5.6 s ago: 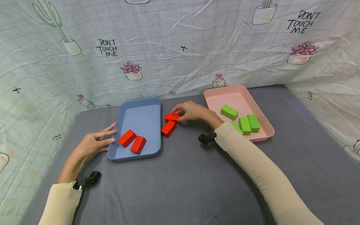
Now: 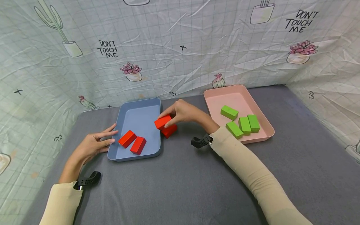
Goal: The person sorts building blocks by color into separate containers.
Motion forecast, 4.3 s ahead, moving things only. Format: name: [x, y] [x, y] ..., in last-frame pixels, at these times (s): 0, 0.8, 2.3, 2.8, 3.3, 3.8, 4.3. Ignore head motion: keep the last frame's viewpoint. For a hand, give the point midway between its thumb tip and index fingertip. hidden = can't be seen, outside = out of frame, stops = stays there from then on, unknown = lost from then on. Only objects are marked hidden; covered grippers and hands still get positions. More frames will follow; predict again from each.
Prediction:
red rectangular block: [163, 122] [155, 125] [142, 129] [142, 129] [140, 127] [139, 127] [143, 127]
right hand: [160, 123] [152, 127] [139, 131] [139, 131] [136, 129] [136, 128] [140, 128]

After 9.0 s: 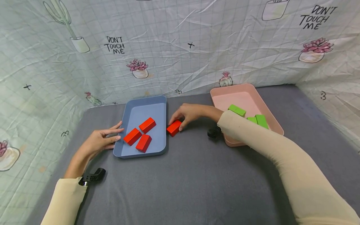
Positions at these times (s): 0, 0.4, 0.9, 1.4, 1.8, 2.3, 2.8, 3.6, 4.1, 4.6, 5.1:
red rectangular block: [175, 128] [175, 126] [179, 120] [179, 120] [179, 120] [180, 121] [180, 121] [174, 120] [172, 121] [168, 122] [162, 123]
right hand: [173, 128] [174, 127] [177, 121] [178, 120] [178, 121] [178, 121] [179, 121] [173, 121] [171, 121] [167, 122] [161, 123]

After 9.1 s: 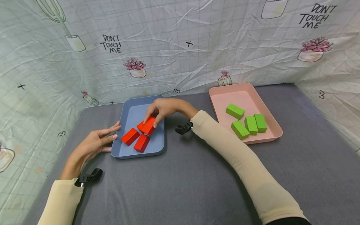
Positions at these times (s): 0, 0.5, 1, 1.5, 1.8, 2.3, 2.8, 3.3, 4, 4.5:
right hand: [148, 126] [149, 127] [150, 125] [149, 125] [150, 126] [150, 126] [149, 126] [150, 121] [160, 115] [187, 111]

